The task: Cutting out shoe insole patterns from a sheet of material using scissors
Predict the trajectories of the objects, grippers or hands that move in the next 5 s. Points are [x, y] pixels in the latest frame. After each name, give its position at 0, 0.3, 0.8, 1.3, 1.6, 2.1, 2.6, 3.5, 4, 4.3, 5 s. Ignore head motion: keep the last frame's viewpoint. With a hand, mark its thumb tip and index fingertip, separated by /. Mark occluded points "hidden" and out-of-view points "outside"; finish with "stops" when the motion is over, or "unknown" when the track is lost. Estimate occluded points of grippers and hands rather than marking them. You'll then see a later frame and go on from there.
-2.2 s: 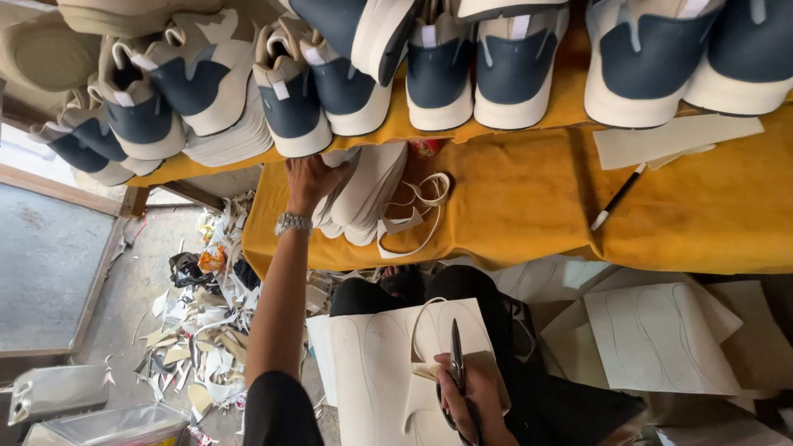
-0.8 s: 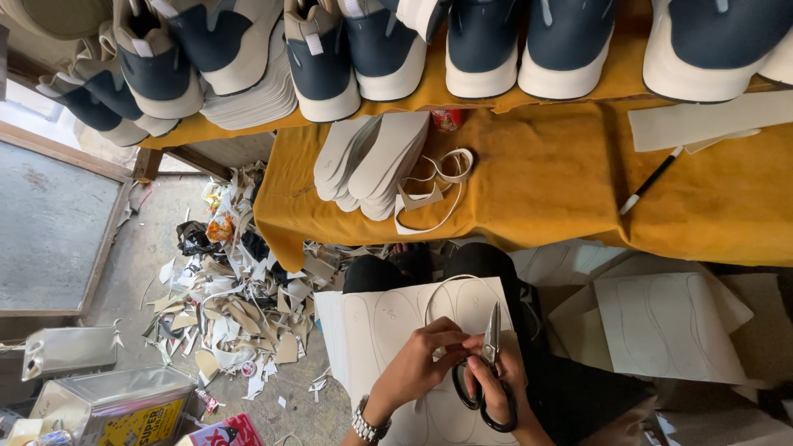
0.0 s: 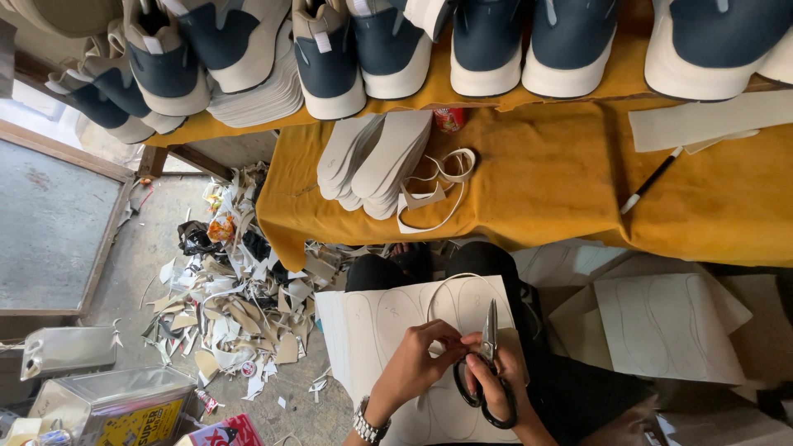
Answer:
black-handled scissors: [488, 359] [486, 359] [486, 359] [489, 365] [490, 367] [481, 369] [483, 362] [485, 360] [494, 356] [509, 361] [517, 365]
curled sheet offcut: [511, 344] [510, 346] [510, 346] [510, 347] [511, 347] [507, 348] [506, 345] [508, 346] [510, 342] [490, 351] [441, 370]
left hand: [466, 348]/[463, 347] [462, 349]/[469, 352] [463, 350]/[458, 345] [467, 364]/[472, 328] [470, 360]/[481, 355] [457, 356]/[479, 350] [462, 347]/[465, 326] [465, 350]/[469, 347] [468, 349]/[462, 340] [482, 377]/[472, 334] outside/[485, 343]
right hand: [470, 356]/[461, 341] [468, 356]/[459, 343] [468, 358]/[458, 341] [472, 361]/[461, 343] [473, 364]/[462, 352] [464, 366]/[452, 350] [465, 360]/[453, 337] [468, 358]/[457, 335] [478, 352]/[467, 329] [500, 353]/[490, 329] [501, 355]/[492, 328]

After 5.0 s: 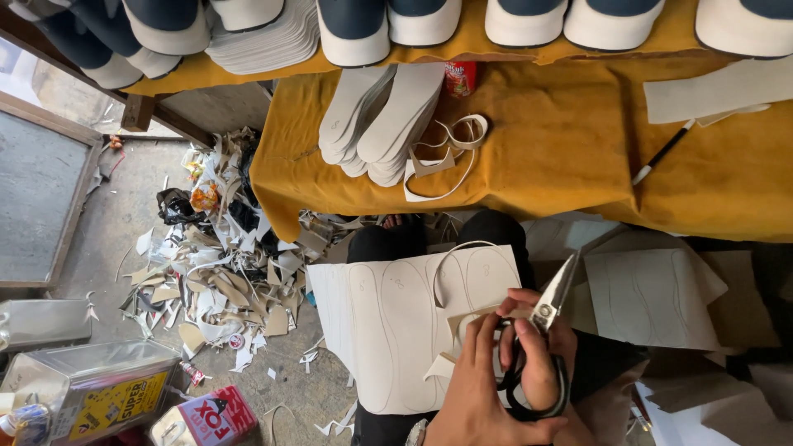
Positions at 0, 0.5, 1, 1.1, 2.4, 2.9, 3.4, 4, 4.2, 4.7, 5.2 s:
black-handled scissors: [538, 330] [508, 317] [519, 320] [521, 320] [602, 339] [552, 325] [639, 319] [528, 299] [523, 306] [582, 228] [600, 247]
large sheet with traced insole outlines: [416, 325] [416, 325] [416, 325] [416, 325] [416, 325] [416, 325] [416, 325] [419, 322] [419, 323] [445, 279] [457, 278]
curled sheet offcut: [461, 334] [442, 346] [450, 339] [450, 339] [452, 260] [532, 303] [623, 291] [586, 238] stops
thin curved trimming strip: [449, 251] [449, 251] [449, 251] [449, 251] [449, 251] [449, 251] [413, 251] [427, 248] [427, 248] hidden hidden
left hand: [562, 419]/[505, 308] [540, 398]/[495, 303] [564, 408]/[501, 307] [564, 413]/[501, 305] [432, 322]/[419, 281] [492, 377]/[509, 351] [440, 308]/[411, 280] [463, 288]/[442, 248] [461, 279]/[459, 262] [511, 399]/[519, 388] [508, 342]/[523, 376]
right hand: [520, 320]/[510, 294] [485, 346]/[491, 295] [501, 323]/[502, 292] [502, 322]/[502, 292] [580, 348]/[581, 309] [521, 331]/[531, 296] [611, 313]/[624, 294] [510, 302]/[520, 276] [507, 309]/[519, 284] [552, 233]/[565, 212] [581, 246]/[589, 225]

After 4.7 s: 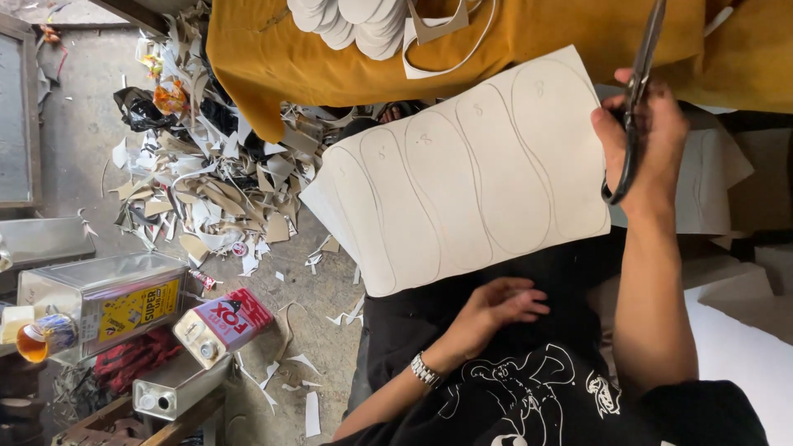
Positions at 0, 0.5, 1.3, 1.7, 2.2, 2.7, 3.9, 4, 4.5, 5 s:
black-handled scissors: [636, 99] [654, 124] [645, 186] [645, 185] [648, 184] [656, 185] [719, 161] [712, 229] [576, 294] [573, 271]
large sheet with traced insole outlines: [461, 173] [474, 173] [504, 186] [520, 183] [518, 181] [524, 180] [520, 155] [513, 151] [491, 155] [489, 160]
left hand: [528, 297]/[534, 285] [527, 240]/[542, 274] outside outside outside unknown
right hand: [594, 110]/[616, 79] [628, 125]/[644, 96] [630, 170]/[669, 153] [628, 171]/[665, 157] [630, 173]/[666, 159] [635, 173]/[671, 157] [683, 155]/[721, 130] [674, 229]/[707, 206] [563, 301]/[557, 288] [558, 276]/[552, 267]

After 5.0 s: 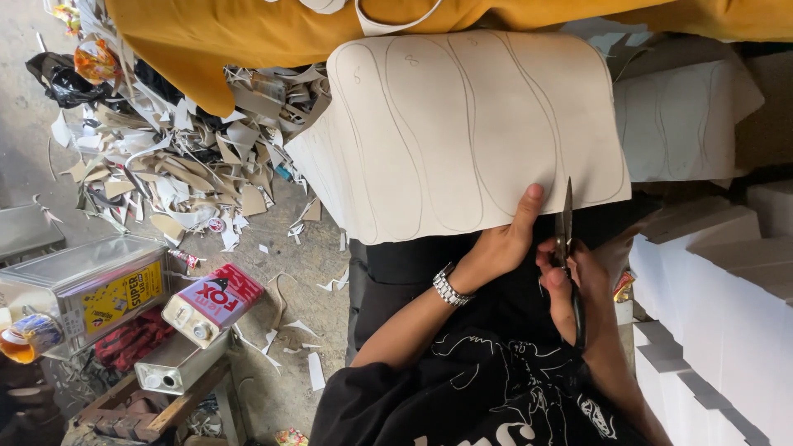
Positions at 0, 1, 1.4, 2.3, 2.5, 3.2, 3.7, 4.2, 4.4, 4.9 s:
black-handled scissors: [565, 258] [565, 253] [563, 250] [566, 238] [565, 235] [570, 228] [572, 218] [578, 211] stops
left hand: [546, 184]/[545, 173] [546, 204]/[557, 241] [553, 201]/[556, 233] [548, 204]/[549, 183] [546, 202]/[548, 183] [556, 199]/[553, 179] [557, 203]/[555, 191] [559, 213]/[552, 199] [544, 221]/[558, 203] [544, 235]/[548, 198]
right hand: [549, 268]/[542, 249] [549, 266]/[536, 256] [547, 252]/[542, 266] [547, 230]/[549, 250] [545, 226]/[553, 242] [535, 228]/[559, 238] [544, 213]/[560, 237] [547, 218]/[570, 228] [552, 220]/[577, 235] [554, 214]/[573, 230]

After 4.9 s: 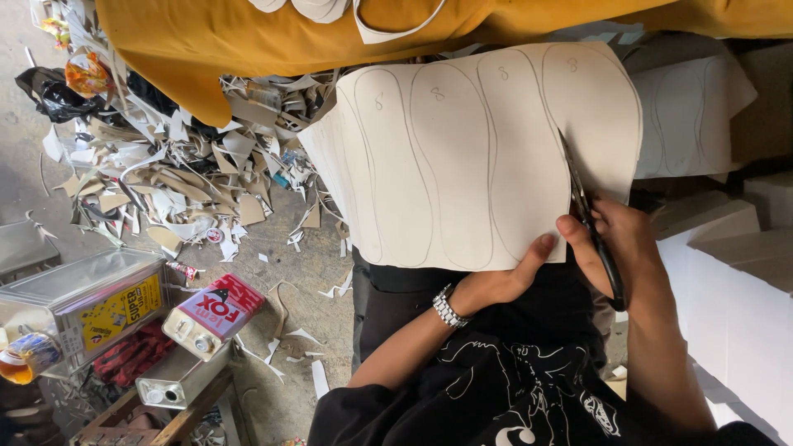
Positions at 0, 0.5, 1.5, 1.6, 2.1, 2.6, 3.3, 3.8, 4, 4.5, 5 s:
black-handled scissors: [585, 213] [587, 207] [581, 199] [580, 198] [575, 192] [570, 186] [568, 183] [566, 178] [566, 173] [565, 164] [565, 148]
large sheet with traced insole outlines: [478, 156] [480, 158] [480, 159] [480, 158] [480, 159] [480, 163] [479, 161] [478, 163] [477, 165] [468, 165] [461, 164]
left hand: [551, 242]/[552, 203] [550, 249]/[546, 200] [551, 253]/[546, 207] [551, 250]/[546, 204] [549, 250]/[545, 205] [565, 247]/[552, 222] [564, 247]/[548, 217] [560, 251]/[546, 221] [561, 257]/[548, 223] [564, 257]/[543, 220] [559, 264]/[541, 223]
right hand: [559, 219]/[578, 234] [557, 214]/[586, 229] [550, 203]/[593, 225] [552, 199]/[584, 223] [547, 186]/[583, 220] [544, 180]/[564, 208] [539, 176]/[561, 208] [537, 166]/[557, 204] [538, 155]/[556, 195] [536, 149]/[559, 190] [532, 133]/[558, 169]

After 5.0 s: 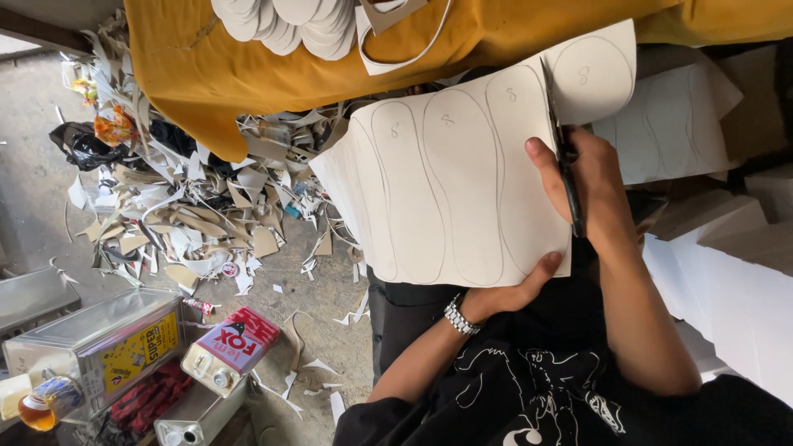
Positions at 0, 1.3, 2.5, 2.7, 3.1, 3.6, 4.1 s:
black-handled scissors: [563, 149] [550, 145] [559, 227] [526, 260] [513, 280] [517, 278] [523, 273]
large sheet with traced insole outlines: [466, 176] [376, 184] stops
single insole piece marked 8: hidden [588, 76] [460, 225] [424, 258] [411, 252] [407, 257] [425, 259]
left hand: [569, 255]/[548, 222] [571, 45]/[579, 38] [484, 229]/[475, 228] [434, 253]/[424, 263] [427, 253]/[416, 242] [423, 250]/[415, 282] [440, 255]/[436, 270]
right hand: [530, 138]/[559, 169] [513, 151]/[550, 154] [514, 244]/[530, 228] [496, 296]/[500, 241] [484, 317]/[500, 276] [489, 329]/[511, 272] [486, 315]/[530, 271]

